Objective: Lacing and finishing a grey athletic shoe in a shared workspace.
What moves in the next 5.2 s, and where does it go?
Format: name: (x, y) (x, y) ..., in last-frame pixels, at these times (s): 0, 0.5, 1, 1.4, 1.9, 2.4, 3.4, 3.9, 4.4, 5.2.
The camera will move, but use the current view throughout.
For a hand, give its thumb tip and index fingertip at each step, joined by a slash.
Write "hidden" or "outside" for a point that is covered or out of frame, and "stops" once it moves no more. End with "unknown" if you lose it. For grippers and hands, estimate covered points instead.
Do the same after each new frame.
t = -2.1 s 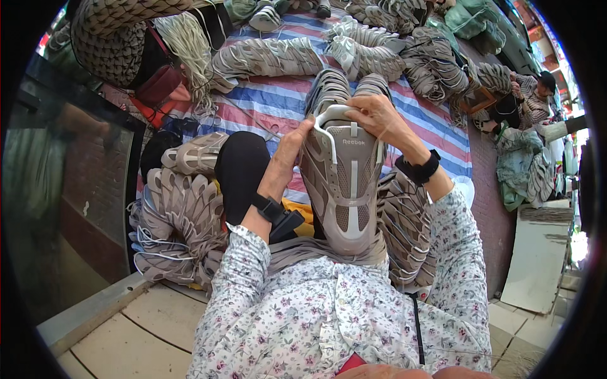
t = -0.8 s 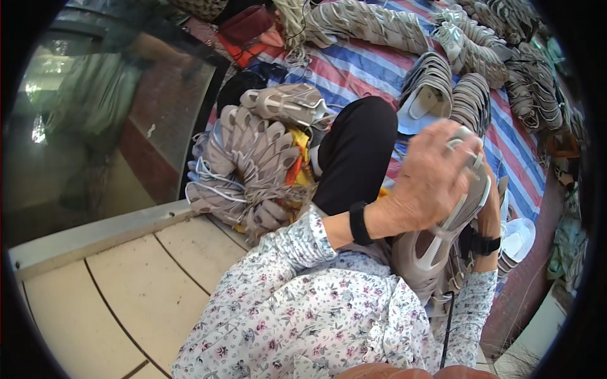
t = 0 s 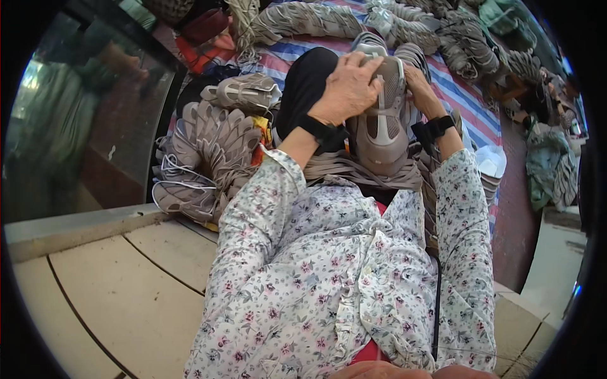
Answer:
grey Reebok shoe upper: (381, 116) (386, 100) stops
flat grey shoelace: hidden hidden (379, 170) (379, 165) (389, 121) (406, 139) (419, 149) (360, 124) (343, 144) (364, 151)
left hand: (379, 79)/(379, 60) (366, 69)/(374, 53) (368, 170)/(371, 166) (367, 163)/(366, 159) (264, 100)/(269, 107) (220, 119)/(226, 123) (343, 139)/(338, 160) (152, 90)/(152, 99) (182, 72)/(190, 57) (346, 125)/(352, 126)
right hand: (399, 66)/(392, 62) (379, 180)/(386, 177) (389, 172)/(391, 172) (395, 169)/(395, 167) (525, 194)/(528, 176) (568, 214)/(572, 200) (479, 144)/(475, 147) (501, 184)/(500, 187) (471, 151)/(467, 149) (402, 102)/(402, 99)

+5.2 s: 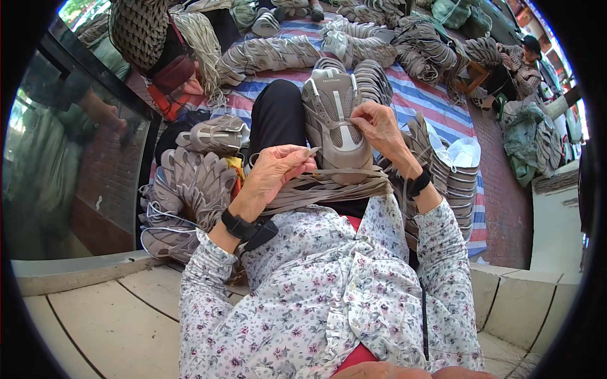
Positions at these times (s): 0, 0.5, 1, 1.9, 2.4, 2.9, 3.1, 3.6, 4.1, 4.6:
flat grey shoelace: (327, 171) (313, 173) (308, 167) (317, 169) (317, 166) (315, 167) (315, 167) (323, 145) (325, 117) (320, 128)
left hand: (304, 151)/(312, 151) (317, 121)/(322, 125) (332, 118)/(334, 119) (322, 106)/(325, 107) (311, 102)/(318, 103) (307, 100)/(317, 105) (306, 100)/(316, 105) (307, 103)/(318, 105) (309, 96)/(323, 96) (314, 106)/(326, 110)
right hand: (356, 120)/(355, 117) (347, 119)/(348, 121) (353, 121)/(354, 121) (354, 116)/(349, 111) (345, 126)/(340, 123) (340, 129)/(336, 127) (340, 128)/(335, 126) (336, 126)/(329, 118) (328, 88)/(327, 85) (320, 97)/(321, 92)

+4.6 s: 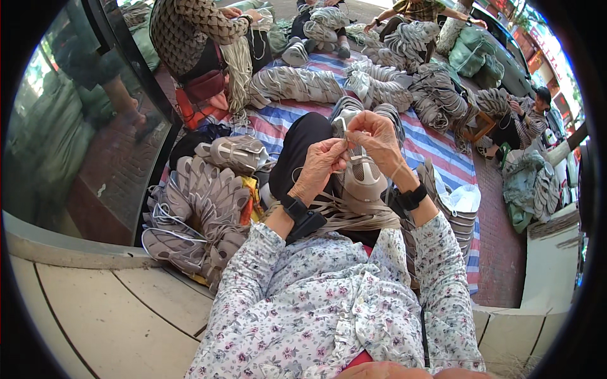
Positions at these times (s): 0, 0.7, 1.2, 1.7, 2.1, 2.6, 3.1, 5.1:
flat grey shoelace: (345, 161) (250, 130) (212, 152) (205, 156) (201, 160) (197, 163) (270, 162) (313, 146)
left hand: (342, 140)/(352, 145) (95, 113)/(95, 106) (22, 174)/(29, 168) (25, 182)/(33, 174) (27, 188)/(31, 181) (33, 192)/(39, 182) (55, 191)/(60, 187) (274, 152)/(273, 160)
right hand: (349, 134)/(351, 129) (392, 169)/(391, 167) (358, 149)/(355, 146) (347, 154)/(343, 151) (339, 157)/(336, 156) (342, 161)/(336, 153) (448, 146)/(440, 137) (335, 135)/(336, 140)

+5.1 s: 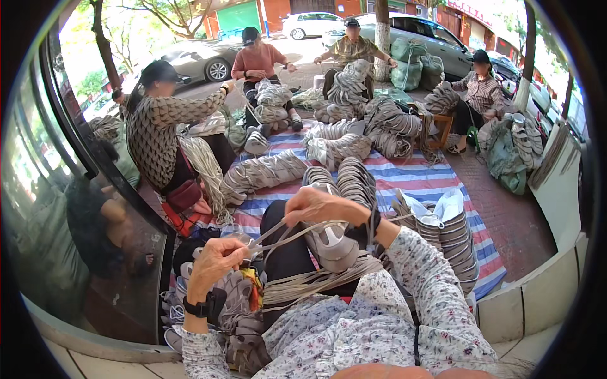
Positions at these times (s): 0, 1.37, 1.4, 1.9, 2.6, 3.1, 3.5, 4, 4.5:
flat grey shoelace: (275, 235) (312, 232) (311, 233) (319, 231) (321, 233) (323, 229) (320, 232) (316, 219) (323, 226)
left hand: (245, 249)/(248, 256) (310, 240)/(315, 236) (309, 241)/(315, 241) (309, 227)/(310, 232) (314, 229)/(311, 234) (319, 227)/(312, 232) (316, 230)/(311, 234) (312, 221)/(312, 216) (325, 230)/(321, 223)
right hand: (289, 220)/(293, 223) (317, 231)/(317, 232) (318, 230)/(319, 231) (328, 224)/(329, 222) (328, 225)/(328, 224) (327, 223)/(327, 222) (324, 228)/(326, 228) (321, 216)/(320, 215) (326, 225)/(323, 222)

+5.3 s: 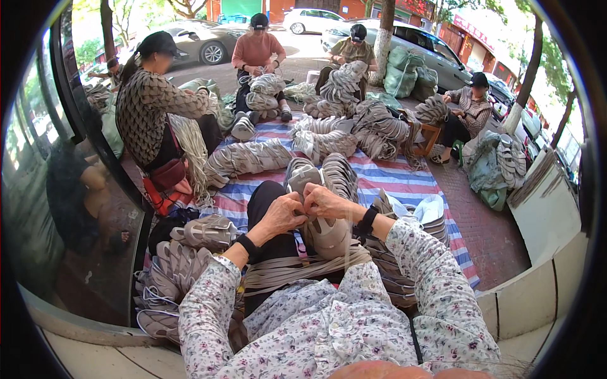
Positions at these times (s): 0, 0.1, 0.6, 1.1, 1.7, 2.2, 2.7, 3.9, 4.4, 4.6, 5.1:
flat grey shoelace: (308, 213) (309, 214) (309, 212) (311, 211) (313, 215) (326, 206) (311, 211) (355, 185) (375, 191) (341, 210) (339, 212)
left hand: (306, 219)/(304, 211) (307, 220)/(305, 213) (308, 219)/(304, 212) (310, 217)/(304, 213) (309, 216)/(306, 211) (304, 213)/(303, 211) (295, 226)/(298, 219) (303, 206)/(301, 219) (308, 216)/(310, 215) (299, 212)/(303, 208) (313, 196)/(314, 191)
right hand: (309, 212)/(308, 211) (309, 212)/(309, 211) (310, 214)/(307, 212) (308, 213)/(309, 212) (312, 212)/(315, 210) (338, 163)/(340, 161) (332, 204)/(327, 198) (424, 145)/(426, 145) (466, 158)/(466, 159) (469, 207)/(468, 213) (351, 217)/(344, 212)

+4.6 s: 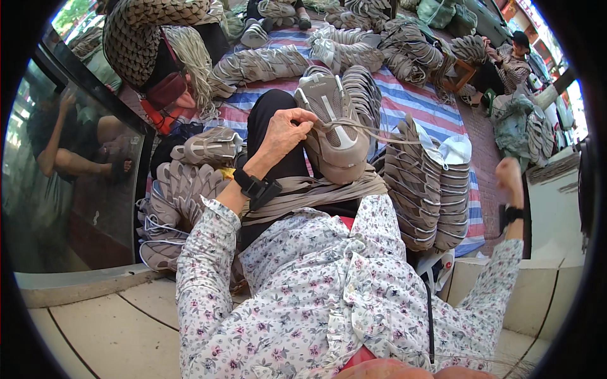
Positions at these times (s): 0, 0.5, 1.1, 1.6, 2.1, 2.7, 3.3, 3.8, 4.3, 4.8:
grey Reebok shoe upper: (332, 128) (336, 128) (332, 128) (324, 130) (320, 131) (330, 132) (326, 129) (332, 126) (335, 126) (343, 122)
flat grey shoelace: (365, 130) (361, 131) (395, 126) (419, 144) (365, 156) (357, 148) (340, 126) (348, 121) (345, 111) (349, 107)
left hand: (312, 125)/(318, 121) (331, 107)/(334, 101) (340, 111)/(337, 103) (333, 121)/(335, 114) (328, 121)/(331, 110) (335, 125)/(339, 114) (334, 122)/(340, 118) (342, 120)/(342, 118) (342, 117)/(346, 108) (342, 113)/(342, 105)
right hand: (500, 166)/(498, 172) (374, 139)/(367, 131) (482, 142)/(480, 136) (536, 179)/(535, 174) (496, 136)/(493, 131) (351, 129)/(347, 126) (342, 123)/(341, 122) (352, 121)/(351, 120) (350, 111)/(349, 108) (355, 109)/(356, 106)

